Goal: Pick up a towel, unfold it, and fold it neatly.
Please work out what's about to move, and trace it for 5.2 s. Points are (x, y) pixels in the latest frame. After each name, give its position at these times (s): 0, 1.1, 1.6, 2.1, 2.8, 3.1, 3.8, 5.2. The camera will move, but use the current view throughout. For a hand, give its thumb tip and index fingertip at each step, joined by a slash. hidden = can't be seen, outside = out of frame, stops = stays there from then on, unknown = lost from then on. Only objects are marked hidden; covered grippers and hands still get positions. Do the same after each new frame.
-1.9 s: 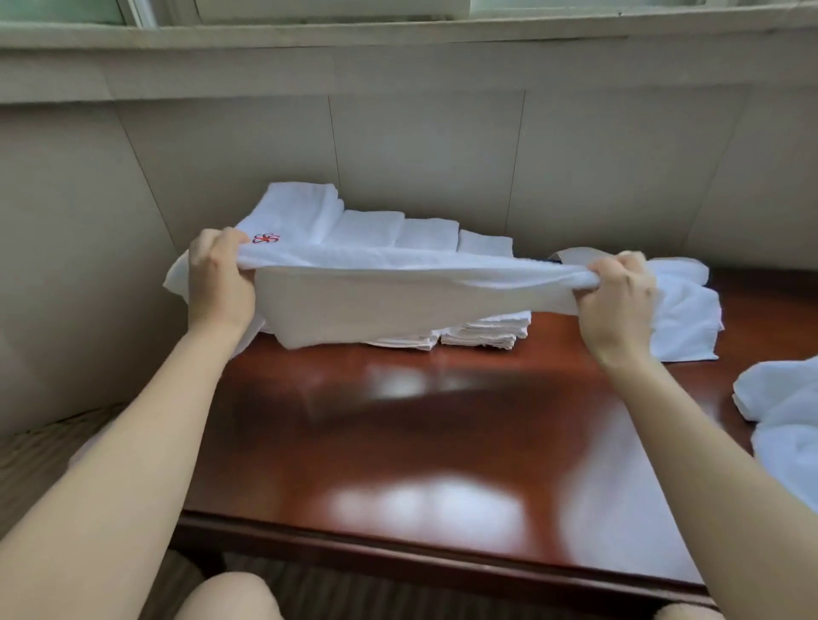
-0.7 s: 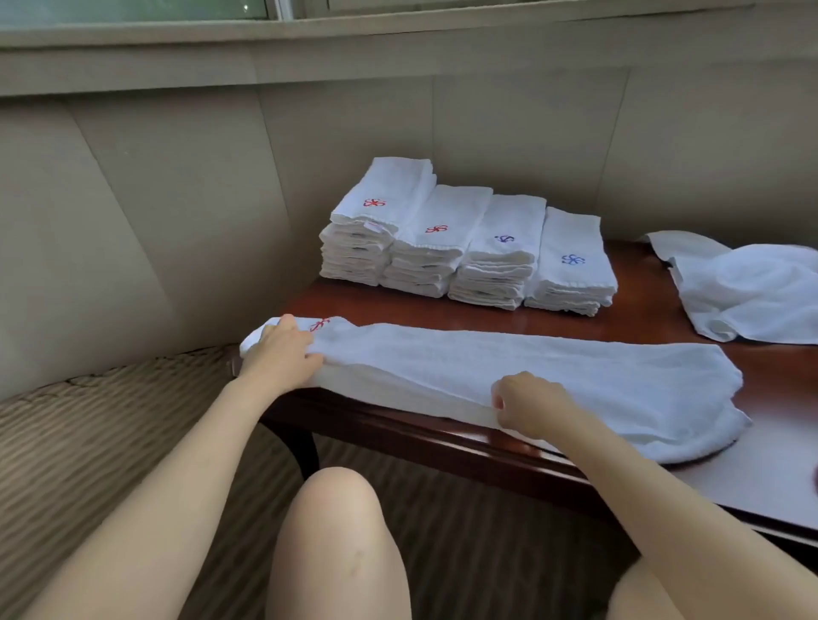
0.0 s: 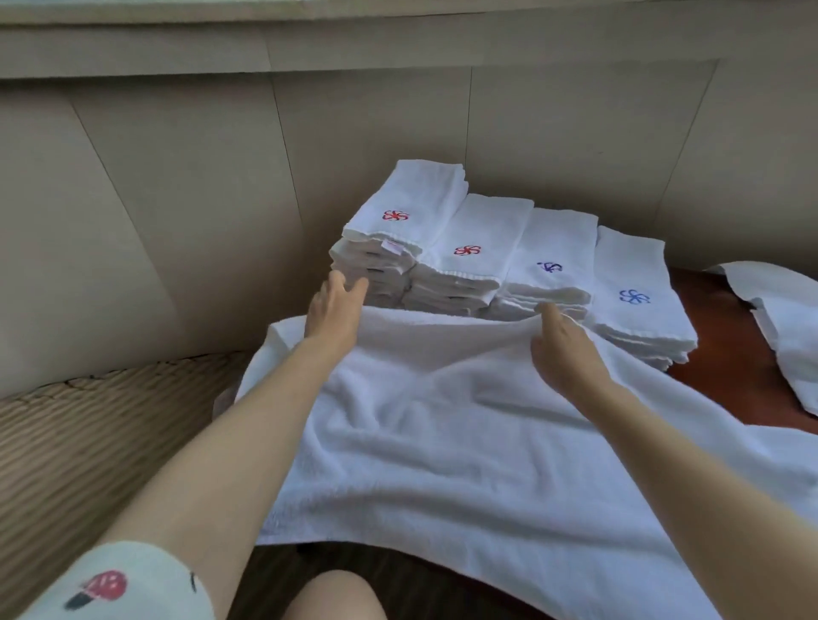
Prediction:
white towel with red flower emblem: (492, 447) (482, 465) (479, 449) (509, 482) (517, 475) (502, 476) (515, 470) (479, 455)
left hand: (361, 297)/(351, 286) (277, 417)/(285, 379) (722, 515)/(701, 458) (654, 457)/(653, 421) (655, 408)/(666, 384) (574, 406)/(580, 379) (353, 365)/(352, 365) (359, 307)/(369, 312)
right hand: (551, 341)/(543, 319) (432, 426)/(433, 399) outside (749, 515)/(736, 488) (778, 456)/(764, 433) (776, 442)/(794, 403) (442, 391)/(430, 384) (438, 329)/(441, 325)

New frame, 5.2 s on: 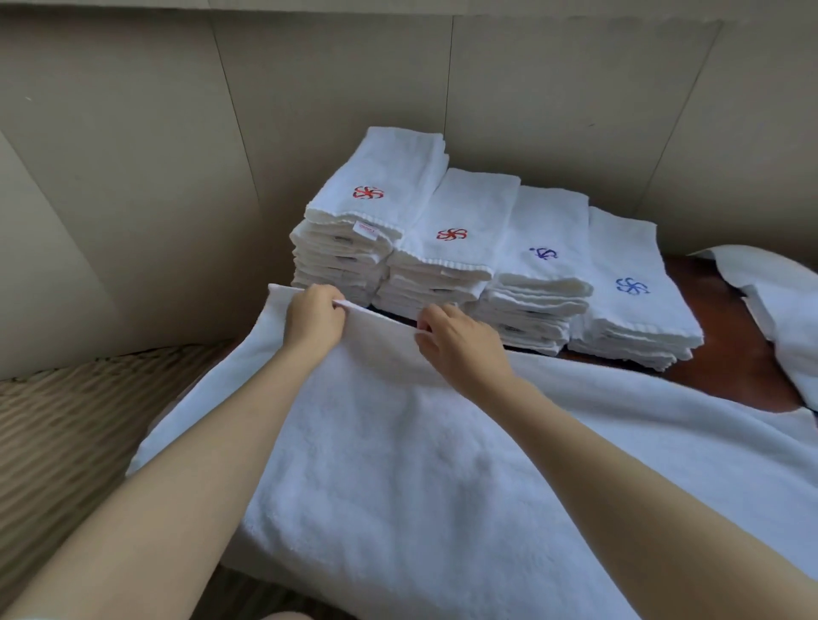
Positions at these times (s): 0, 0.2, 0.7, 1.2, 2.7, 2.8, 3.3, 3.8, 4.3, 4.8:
white towel with red flower emblem: (473, 473) (481, 493) (497, 531) (490, 545) (535, 494) (541, 489) (557, 494) (557, 494) (554, 504) (511, 471)
left hand: (328, 302)/(341, 307) (309, 296)/(324, 305) (254, 425)/(249, 413) (601, 481)/(597, 484) (568, 367)/(552, 364) (574, 364)/(556, 359) (729, 441)/(713, 410) (728, 451)/(734, 413) (527, 399)/(511, 367) (297, 358)/(293, 376)
right hand: (424, 330)/(426, 324) (473, 366)/(464, 349) (460, 477)/(449, 451) (732, 538)/(754, 511) (817, 407)/outside (817, 402)/outside outside outside (601, 413)/(585, 398) (394, 389)/(374, 377)

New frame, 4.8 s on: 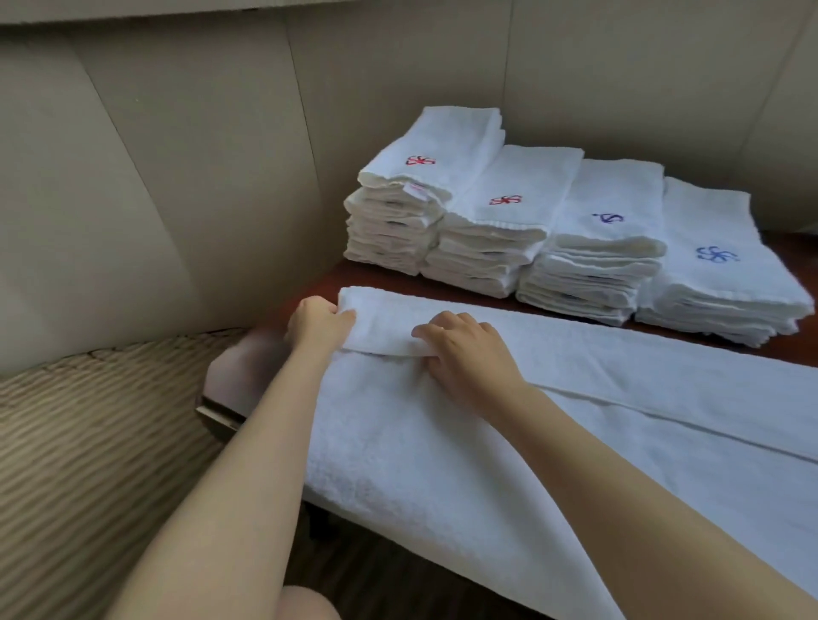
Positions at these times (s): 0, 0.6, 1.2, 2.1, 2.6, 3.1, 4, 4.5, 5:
white towel with red flower emblem: (562, 441) (542, 437) (565, 449) (612, 466) (618, 476) (607, 458) (613, 464) (570, 441) (561, 460)
left hand: (344, 315)/(340, 330) (332, 290)/(330, 248) (363, 313)/(370, 287) (669, 405)/(693, 403) (746, 439)/(758, 444) outside (493, 344)/(483, 313) (342, 336)/(337, 320) (282, 411)/(235, 381)
right hand: (438, 344)/(418, 333) (414, 316)/(418, 330) (429, 370)/(423, 333) outside outside outside (527, 355)/(507, 336) (399, 388)/(389, 357) (338, 479)/(319, 442)

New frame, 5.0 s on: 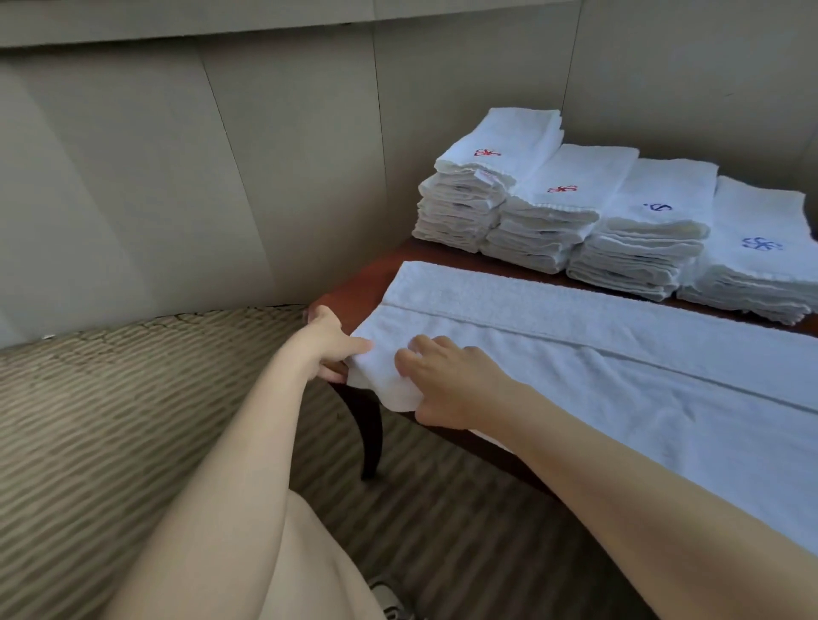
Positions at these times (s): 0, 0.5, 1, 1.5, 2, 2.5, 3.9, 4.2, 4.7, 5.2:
white towel with red flower emblem: (601, 390) (611, 374) (622, 354) (600, 339) (612, 348) (592, 340) (625, 356) (627, 353) (609, 347) (609, 347)
left hand: (372, 340)/(332, 318) (366, 295)/(390, 291) (398, 242)/(390, 274) (405, 240)/(393, 261) (449, 253)/(453, 235) (718, 331)/(728, 329) (796, 317)/(770, 322) (792, 320)/(777, 313) outside (704, 341)/(695, 313)
right hand: (419, 387)/(404, 360) (420, 343)/(426, 308) (558, 287)/(557, 290) (566, 255)/(564, 262) (612, 298)/(613, 286) outside outside outside outside (741, 306)/(732, 300)

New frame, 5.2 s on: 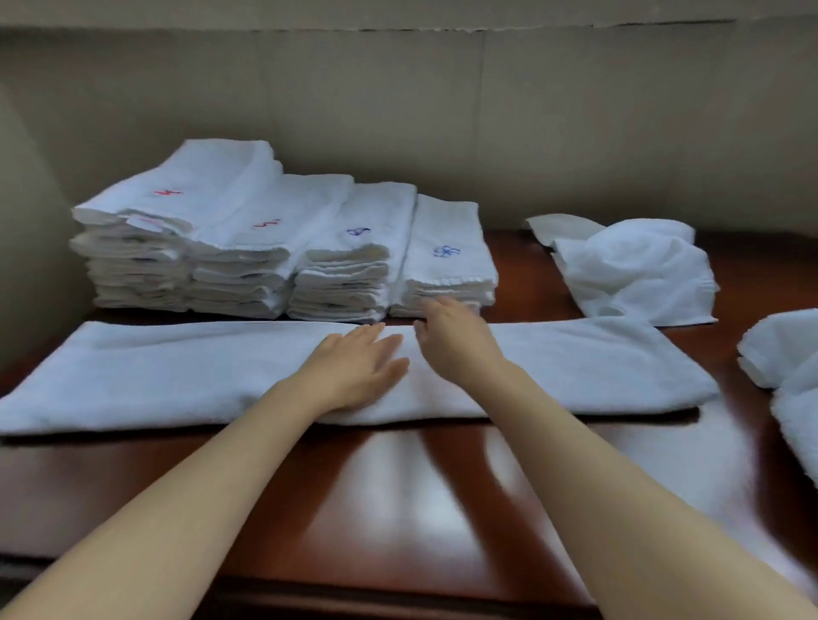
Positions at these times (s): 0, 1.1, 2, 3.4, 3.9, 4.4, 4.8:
white towel with red flower emblem: (358, 371) (363, 369) (447, 329) (513, 359) (527, 365) (460, 315) (325, 251)
left hand: (400, 359)/(398, 329) (40, 387)/(24, 398) (371, 347)/(381, 279) (436, 349)/(428, 328) (404, 345)/(397, 353) (413, 209)/(410, 197) (212, 12)/outside
right hand: (416, 319)/(414, 313) (100, 381)/(128, 356) (482, 242)/(477, 231) (663, 332)/(652, 311) (432, 343)/(430, 341) (457, 235)/(510, 175) (279, 63)/(265, 6)

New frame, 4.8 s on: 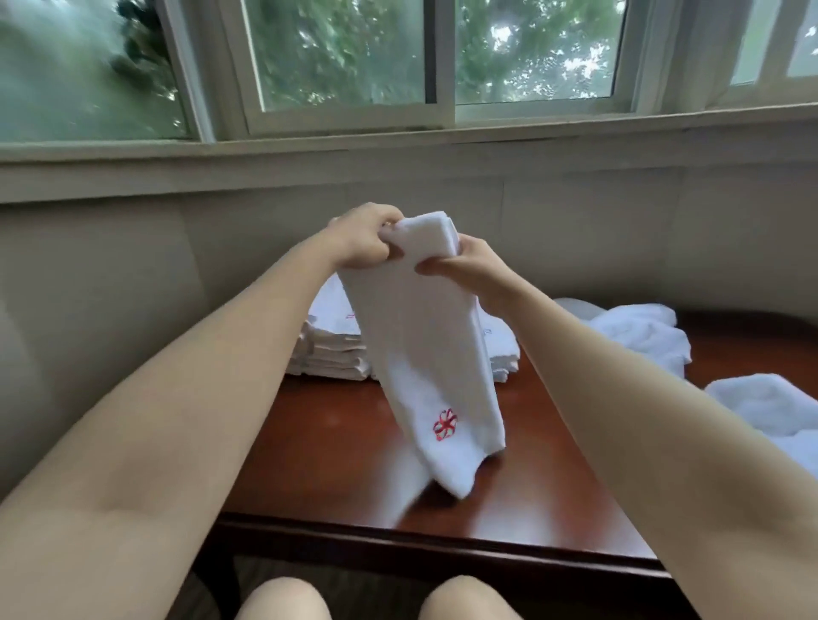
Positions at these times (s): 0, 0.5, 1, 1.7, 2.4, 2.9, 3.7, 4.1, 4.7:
white towel with red flower emblem: (424, 345) (292, 321) (334, 310) (369, 283) (376, 314) (369, 296) (365, 290) stops
fluffy white towel: (776, 415) (776, 415) (776, 415) (776, 415) (776, 415) (776, 415) (776, 415) outside (526, 452)
left hand: (386, 247)/(396, 233) (298, 372)/(282, 352) (313, 370)/(317, 356) (342, 284)/(348, 288) (340, 303)/(340, 281) (339, 312)/(338, 314) (552, 407)/(570, 406) (645, 432)/(636, 434) (357, 411)/(364, 411)
right hand: (418, 272)/(413, 250) (257, 233)/(254, 219) (316, 218)/(316, 212) (374, 218)/(379, 218) (363, 270)/(365, 260) (349, 300)/(352, 312) (631, 423)/(637, 405) (720, 442)/(735, 442) (414, 431)/(414, 405)

